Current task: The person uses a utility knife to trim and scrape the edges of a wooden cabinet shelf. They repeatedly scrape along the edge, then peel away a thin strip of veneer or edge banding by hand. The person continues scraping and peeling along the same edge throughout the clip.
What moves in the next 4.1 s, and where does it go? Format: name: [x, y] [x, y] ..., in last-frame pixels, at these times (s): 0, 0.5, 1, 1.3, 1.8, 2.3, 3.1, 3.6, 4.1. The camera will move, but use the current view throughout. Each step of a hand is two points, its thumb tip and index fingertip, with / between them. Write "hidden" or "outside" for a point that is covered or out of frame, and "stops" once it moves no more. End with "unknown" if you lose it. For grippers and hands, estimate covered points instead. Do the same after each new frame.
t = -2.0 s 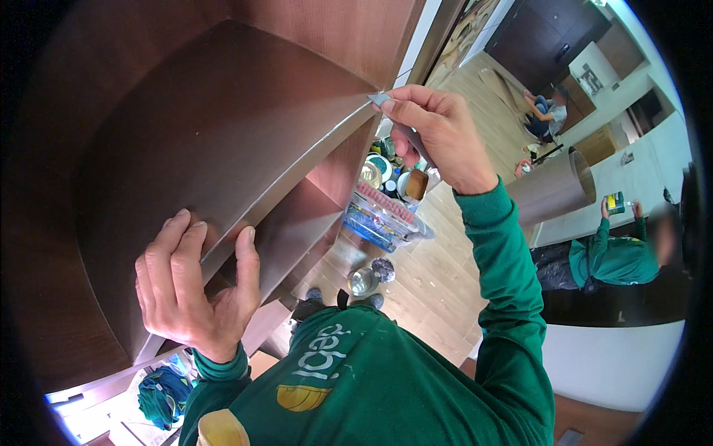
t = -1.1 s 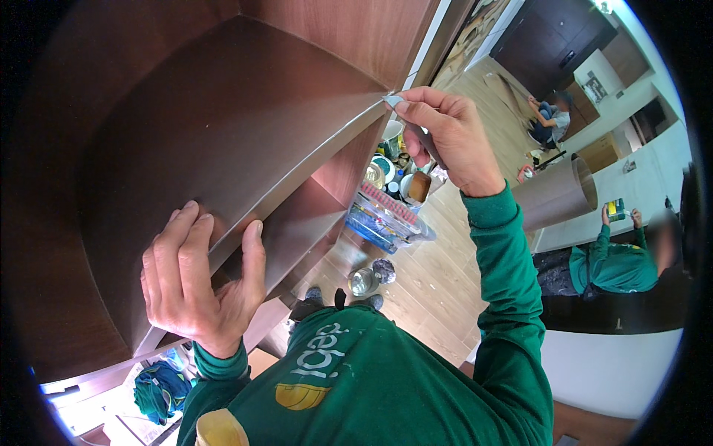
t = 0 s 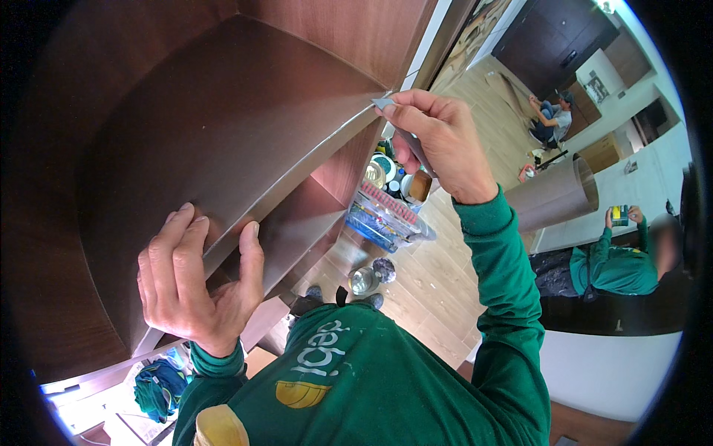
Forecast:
metal utility knife blade: [405, 134] [415, 134] [420, 132] [417, 133] [404, 147] [404, 162] [490, 215] [504, 231] [490, 234]
left hand: [238, 226]/[205, 218] [238, 231]/[203, 221] [239, 229]/[208, 225] [239, 230]/[207, 224] [241, 232]/[207, 226] [244, 243]/[207, 236] [343, 172]/[312, 117] [241, 160]/[135, 155] [358, 206]/[313, 123]
right hand: [389, 106]/[381, 113] [392, 107]/[384, 115] [403, 102]/[390, 109] [395, 104]/[384, 111] [382, 118]/[371, 122] [384, 130]/[374, 137] [498, 189]/[482, 187] [507, 215]/[500, 210] [495, 216]/[485, 212]

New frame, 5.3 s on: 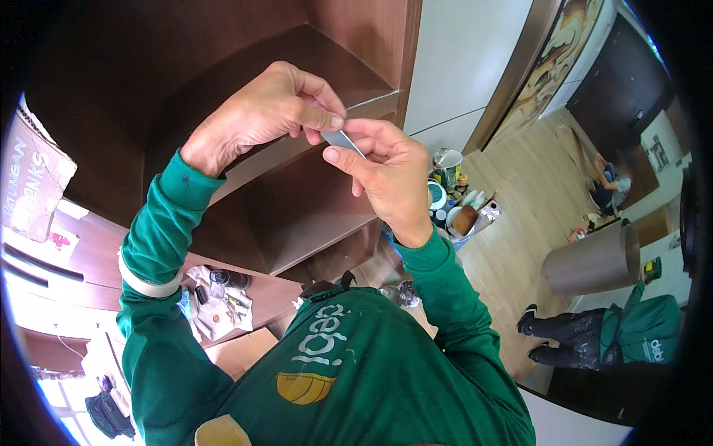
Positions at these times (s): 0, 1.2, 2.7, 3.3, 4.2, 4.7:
metal utility knife blade: [354, 154] [355, 131] [352, 130] [354, 126] [362, 125] [370, 121]
left hand: [339, 127]/[337, 118] [334, 105]/[323, 95] [342, 105]/[319, 106] [341, 103]/[321, 105] [351, 97]/[329, 99] [357, 95]/[336, 97]
right hand: [329, 151]/[341, 127] [367, 133]/[350, 148] [362, 127]/[344, 139] [362, 126]/[345, 139] [371, 121]/[357, 134] [377, 120]/[362, 132]

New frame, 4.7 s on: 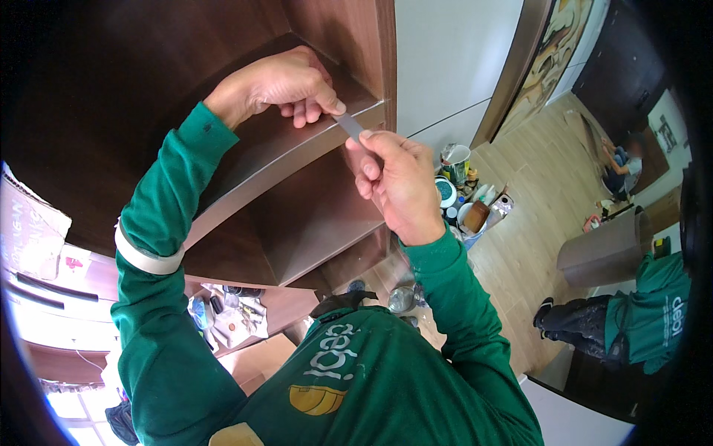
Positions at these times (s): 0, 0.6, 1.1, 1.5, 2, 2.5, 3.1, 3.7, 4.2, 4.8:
metal utility knife blade: [359, 135] [367, 131] [369, 130] [371, 128] [376, 125] [378, 123] [382, 119] [416, 131] [502, 185] [467, 227]
left hand: [343, 107]/[321, 111] [351, 104]/[328, 108] [351, 104]/[333, 107] [354, 102]/[337, 105] [359, 99]/[340, 101] [365, 95]/[347, 98] [365, 95]/[348, 98] [338, 45]/[319, 66] [408, 212]/[432, 182] [243, 217]/[233, 196]
right hand: [366, 134]/[351, 147] [373, 131]/[357, 143] [378, 127]/[362, 140] [380, 125]/[363, 139] [383, 123]/[367, 134] [390, 117]/[373, 128] [393, 115]/[376, 129] [432, 146]/[410, 149] [513, 201]/[491, 187] [477, 215]/[467, 202]

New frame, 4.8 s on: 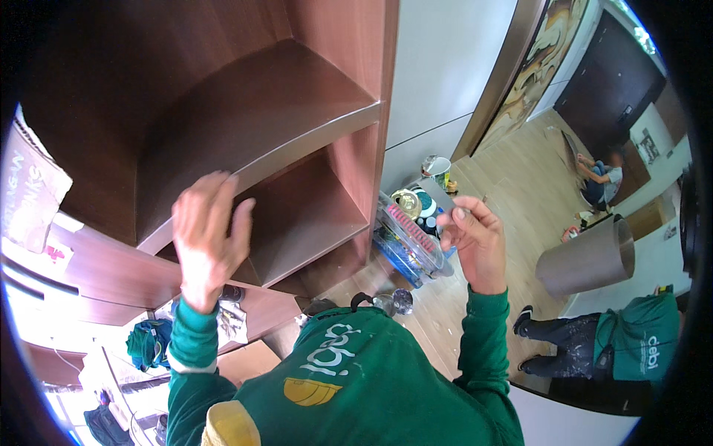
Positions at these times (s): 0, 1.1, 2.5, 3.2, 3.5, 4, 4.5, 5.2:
metal utility knife blade: [450, 221] [398, 114] [394, 114] [387, 116] [390, 129] [399, 133] [400, 124] [401, 123]
left hand: [240, 204]/[233, 180] [174, 246]/[165, 231] [172, 247]/[162, 231] [170, 245]/[162, 230] [171, 243]/[162, 228] [170, 245]/[163, 230] [170, 248]/[161, 234] [168, 250]/[159, 235]
right hand: [459, 209]/[450, 198] [404, 115]/[400, 125] [402, 117]/[395, 124] [404, 124]/[393, 134] [416, 130]/[400, 141] [413, 127]/[396, 129] [403, 112]/[393, 126] [400, 115]/[391, 125]

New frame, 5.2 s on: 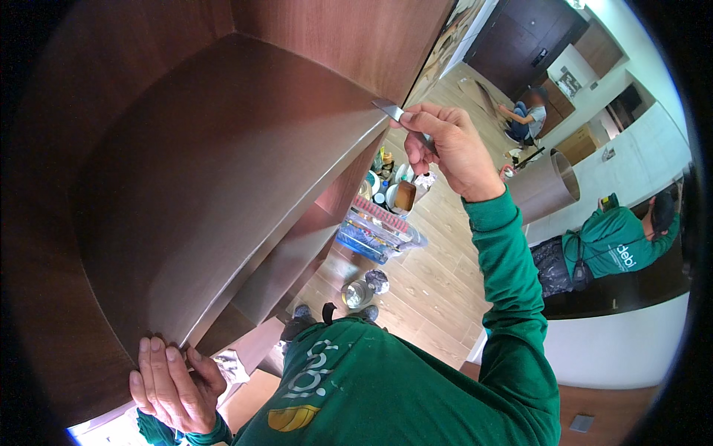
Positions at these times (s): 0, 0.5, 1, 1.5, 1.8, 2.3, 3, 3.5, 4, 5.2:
metal utility knife blade: [407, 123] [407, 125] [406, 124] [401, 132] [404, 132] [419, 129] [414, 130] [407, 143] [410, 150] [395, 204]
right hand: [407, 114]/[394, 125] [408, 119]/[393, 130] [407, 117]/[392, 128] [404, 125]/[390, 137] [403, 128]/[389, 140] [421, 122]/[404, 129] [411, 126]/[396, 132] [403, 138]/[389, 147] [406, 145]/[391, 153] [399, 205]/[381, 149]

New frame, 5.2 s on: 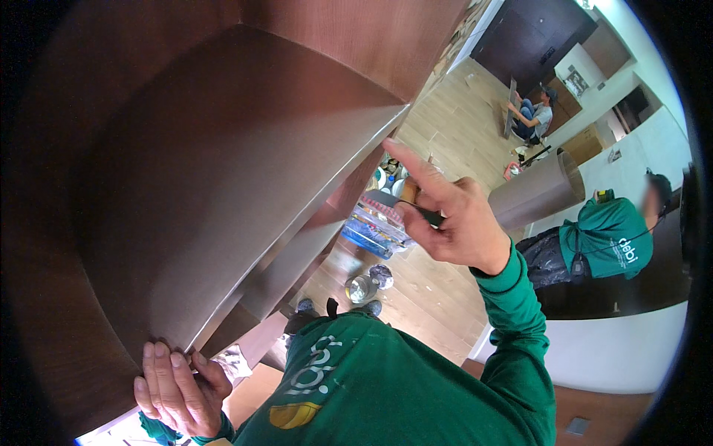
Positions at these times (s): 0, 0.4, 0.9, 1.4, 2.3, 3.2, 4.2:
metal utility knife blade: [405, 207] [421, 163] [426, 132] [421, 128] [411, 137] [407, 144] [489, 168]
right hand: [410, 208]/[392, 152] [422, 166]/[413, 117] [430, 123]/[411, 125] [421, 125]/[406, 127] [417, 129]/[401, 132] [409, 137]/[394, 139] [492, 157]/[467, 150]

